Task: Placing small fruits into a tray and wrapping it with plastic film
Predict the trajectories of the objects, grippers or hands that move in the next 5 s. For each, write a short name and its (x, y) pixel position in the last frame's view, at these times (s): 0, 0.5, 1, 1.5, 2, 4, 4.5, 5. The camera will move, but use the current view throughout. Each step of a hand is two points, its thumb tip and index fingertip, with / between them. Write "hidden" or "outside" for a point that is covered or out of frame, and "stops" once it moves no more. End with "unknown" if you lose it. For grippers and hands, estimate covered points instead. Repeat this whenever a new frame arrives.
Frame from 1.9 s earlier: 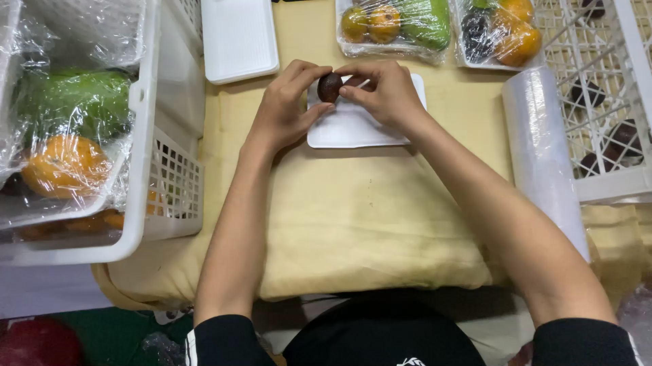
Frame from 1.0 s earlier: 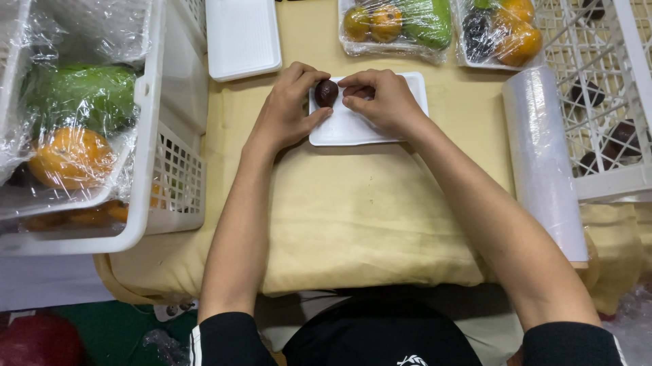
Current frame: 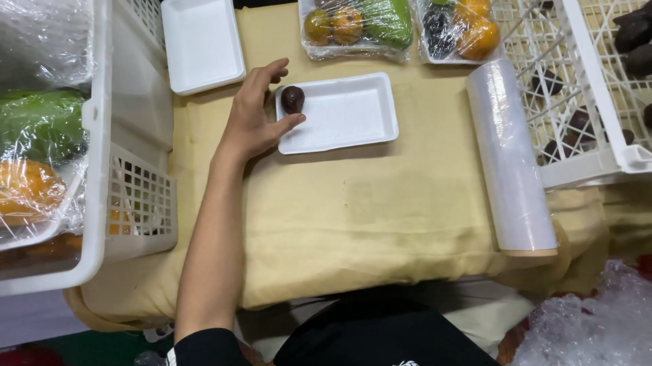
plump grey-brown salak fruit: hidden hidden (604, 13) (453, 42) (349, 45) (323, 98) stops
left hand: (301, 119)/(285, 63) (344, 82)/(333, 28) (543, 79)/outside (446, 67)/(452, 16) (341, 53)/(341, 41) (549, 124)/(568, 88) (515, 80)/(521, 34) (391, 35)/(386, 30)

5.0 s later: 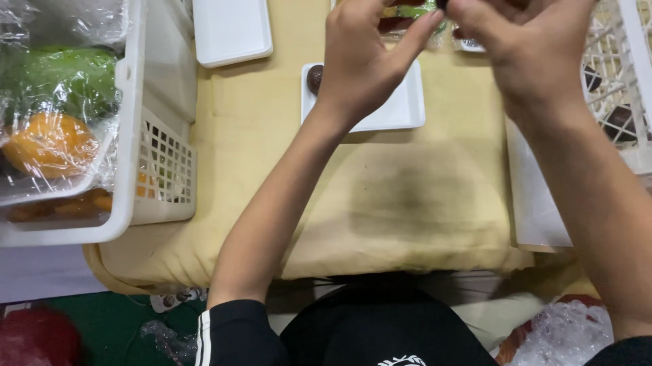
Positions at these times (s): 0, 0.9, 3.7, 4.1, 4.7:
dark brown salak fruit: (442, 3) (371, 76) stops
reddish-brown teardrop salak fruit: hidden hidden hidden (638, 6) (422, 53)
left hand: (436, 13)/(430, 8) (347, 99)/(352, 64) (541, 88)/(559, 63) (521, 88)/(537, 63) (396, 57)/(403, 30)

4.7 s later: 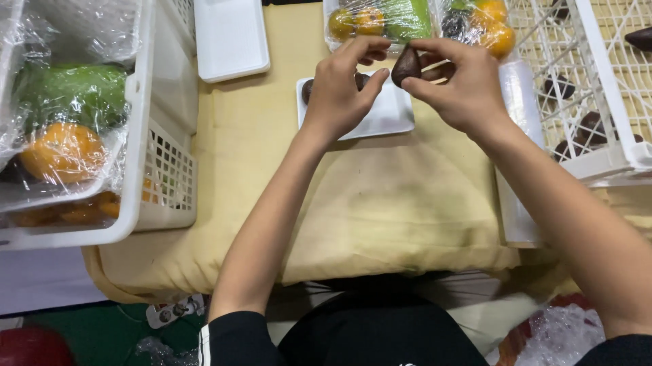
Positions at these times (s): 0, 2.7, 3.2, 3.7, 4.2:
reddish-brown teardrop salak fruit: (406, 67) (387, 93) stops
dark pointed salak fruit: hidden (586, 39) (388, 90) (321, 119) (314, 125)
left hand: (383, 72)/(388, 47) (544, 89)/(544, 29) (388, 116)/(381, 81) (317, 133)/(321, 104) (306, 138)/(315, 116)
right hand: (408, 82)/(409, 44) (531, 64)/(545, 60) (400, 106)/(393, 69) (341, 136)/(331, 96) (340, 139)/(331, 105)

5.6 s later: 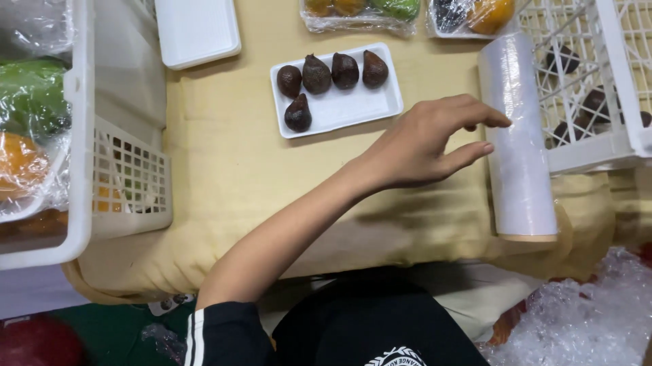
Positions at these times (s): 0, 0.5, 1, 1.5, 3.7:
large brown salak fruit: hidden hidden outside (355, 61) (320, 112)
left hand: (488, 145)/(504, 123) (568, 116)/(592, 102) (517, 60)/(529, 20) (346, 70)/(347, 48) (478, 104)/(489, 68)

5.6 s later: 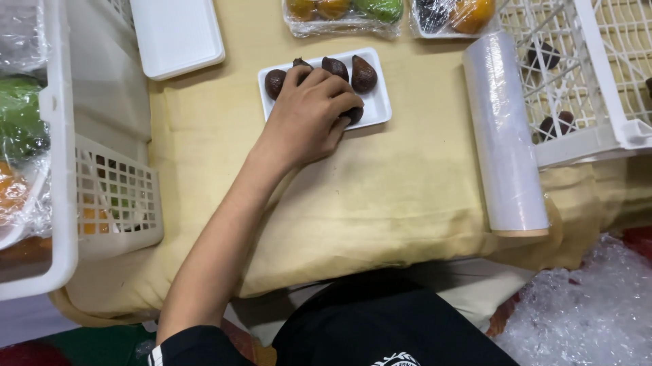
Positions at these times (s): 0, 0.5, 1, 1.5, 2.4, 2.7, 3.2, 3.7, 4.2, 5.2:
small dark salak fruit: hidden hidden (507, 18) (378, 100) (369, 106) stops
roll of plastic film: (505, 134) (505, 134) (505, 134) (505, 134) (501, 136) (489, 136) (473, 111) (475, 95) (461, 95) (460, 87)
left hand: (345, 115)/(357, 105) (353, 117)/(358, 100) (426, 60)/(447, 35) (361, 113)/(355, 94) (435, 131)/(437, 101) (476, 133)/(456, 93) (464, 98)/(438, 72) (449, 84)/(445, 79) (438, 31)/(426, 0) (433, 18)/(421, 14)

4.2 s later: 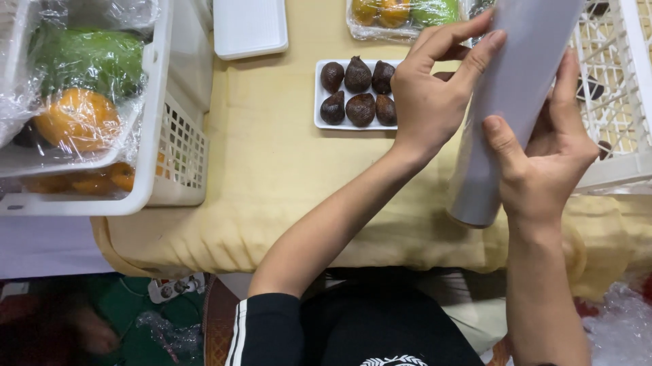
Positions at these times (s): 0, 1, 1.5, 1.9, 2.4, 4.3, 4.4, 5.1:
roll of plastic film: (512, 94) (513, 85) (505, 107) (550, 90) (544, 93) (492, 119) (464, 117) (401, 56)
left hand: (495, 40)/(487, 13) (495, 26)/(481, 24) (477, 29)/(451, 54) (480, 51)/(485, 27) (510, 97)/(509, 64) (442, 94)/(446, 90) (428, 90)/(429, 84) (373, 64)/(372, 66)
right hand: (492, 115)/(569, 57) (471, 120)/(558, 53) (488, 134)/(512, 72) (580, 63)/(543, 39) (576, 69)/(545, 52) (534, 103)/(530, 108) (511, 79)/(496, 85) (430, 66)/(438, 45)

